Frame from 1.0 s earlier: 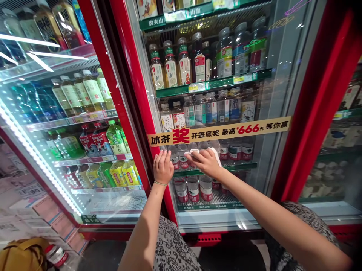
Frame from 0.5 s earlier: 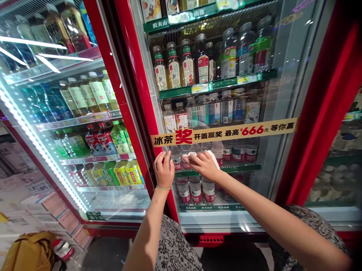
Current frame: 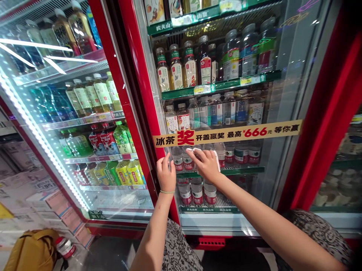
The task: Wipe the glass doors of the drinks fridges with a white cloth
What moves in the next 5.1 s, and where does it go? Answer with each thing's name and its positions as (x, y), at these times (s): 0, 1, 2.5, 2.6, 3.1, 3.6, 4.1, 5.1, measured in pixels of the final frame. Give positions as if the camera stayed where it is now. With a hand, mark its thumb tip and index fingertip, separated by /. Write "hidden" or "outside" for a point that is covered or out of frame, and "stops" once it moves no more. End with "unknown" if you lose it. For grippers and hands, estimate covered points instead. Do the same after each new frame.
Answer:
white cloth: (206, 156) (199, 158) (194, 157) (194, 155) (191, 154) (190, 160) (192, 161) (192, 163)
left hand: (171, 161)/(170, 153) (164, 158)/(163, 160) stops
right hand: (194, 159)/(185, 153) (187, 162)/(177, 158) (181, 162)/(172, 159) (181, 161)/(173, 157) (177, 161)/(170, 157) (176, 166)/(168, 162) (180, 168)/(171, 165) (179, 170)/(172, 167)

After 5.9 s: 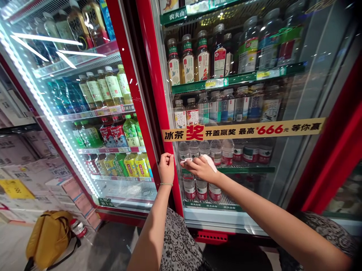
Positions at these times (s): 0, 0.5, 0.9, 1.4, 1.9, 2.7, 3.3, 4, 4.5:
white cloth: (202, 161) (204, 161) (206, 159) (200, 160) (202, 157) (210, 159) (215, 160) (218, 160) (217, 163)
left hand: (172, 155)/(171, 157) (174, 158)/(174, 158) (174, 158)/(174, 158) (171, 157)/(170, 156) (171, 157)/(171, 157) (176, 159)/(175, 158) (178, 161)/(179, 158) (184, 160)/(186, 157) (185, 162)/(187, 160)
right hand: (190, 165)/(181, 163) (192, 166)/(183, 163) (193, 162)/(185, 158) (188, 165)/(180, 161) (188, 163)/(181, 158) (196, 163)/(188, 159) (202, 163)/(191, 159) (205, 164)/(194, 158) (206, 166)/(195, 160)

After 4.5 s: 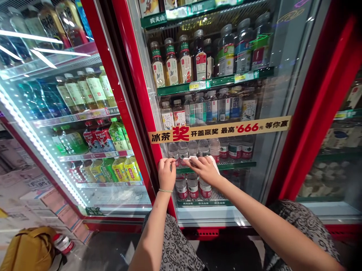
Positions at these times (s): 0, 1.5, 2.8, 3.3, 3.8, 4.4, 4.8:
white cloth: (204, 161) (202, 159) (204, 164) (210, 156) (214, 168) (225, 161) (223, 160)
left hand: (173, 162)/(176, 161) (186, 166)/(184, 155) (184, 168)/(183, 157) (189, 171)/(185, 159) (194, 176)/(193, 165) (204, 174)/(203, 163) (209, 174)/(207, 162)
right hand: (194, 165)/(182, 160) (203, 167)/(195, 157) (204, 166)/(197, 158) (208, 166)/(202, 155) (209, 169)/(202, 158) (221, 166)/(216, 154) (221, 165)/(215, 154)

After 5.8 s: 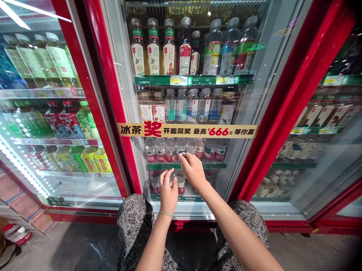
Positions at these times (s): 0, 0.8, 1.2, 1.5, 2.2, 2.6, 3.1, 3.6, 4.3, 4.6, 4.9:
white cloth: (188, 162) (185, 167) (185, 166) (193, 167) (200, 163) (207, 162) (201, 166) (206, 162) (201, 164) (203, 166) (209, 163)
left hand: (174, 177)/(174, 169) (172, 175)/(173, 170) (172, 159)/(177, 153) (177, 159)/(183, 154) (179, 162)/(189, 156) stops

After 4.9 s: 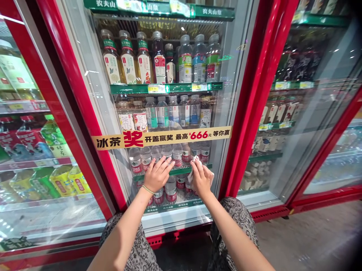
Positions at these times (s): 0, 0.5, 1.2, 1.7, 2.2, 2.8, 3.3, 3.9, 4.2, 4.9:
white cloth: (195, 166) (194, 165) (207, 160) (215, 164) (219, 159) (213, 158) (221, 165) (225, 158) (218, 156) (223, 164)
left hand: (167, 171)/(175, 163) (167, 171)/(175, 162) (188, 171)/(195, 162) (196, 170)/(203, 161) (200, 169)/(206, 161) (199, 166)/(204, 159) (202, 165)/(208, 159) (205, 164)/(209, 158) (202, 167)/(208, 159) (202, 172)/(209, 165)
right hand: (193, 172)/(190, 162) (197, 172)/(193, 162) (207, 171)/(205, 159) (216, 171)/(215, 160) (217, 171)/(217, 159) (215, 169)/(214, 158) (216, 173)/(219, 162) (218, 169)/(220, 158) (216, 168)/(215, 157) (216, 176)/(220, 163)

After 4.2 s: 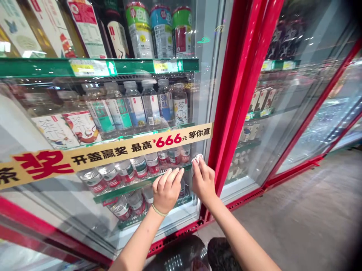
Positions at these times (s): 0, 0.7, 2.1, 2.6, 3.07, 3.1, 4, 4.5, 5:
white cloth: (197, 161) (204, 169) (201, 182) (197, 174) (204, 173) (201, 172) (194, 175) (196, 178) (194, 176)
left hand: (179, 178)/(185, 169) (179, 184)/(186, 174) (173, 188)/(178, 178) (173, 188)/(179, 178) (170, 192)/(174, 180) (171, 193)/(174, 180) (172, 197)/(173, 183) stops
right hand: (196, 174)/(194, 164) (197, 183)/(200, 170) (197, 185)/(200, 173) (194, 184)/(197, 172) (201, 182)/(205, 170) (200, 183)/(204, 170) (196, 188)/(197, 174) (194, 190)/(194, 178) (193, 191)/(192, 178)

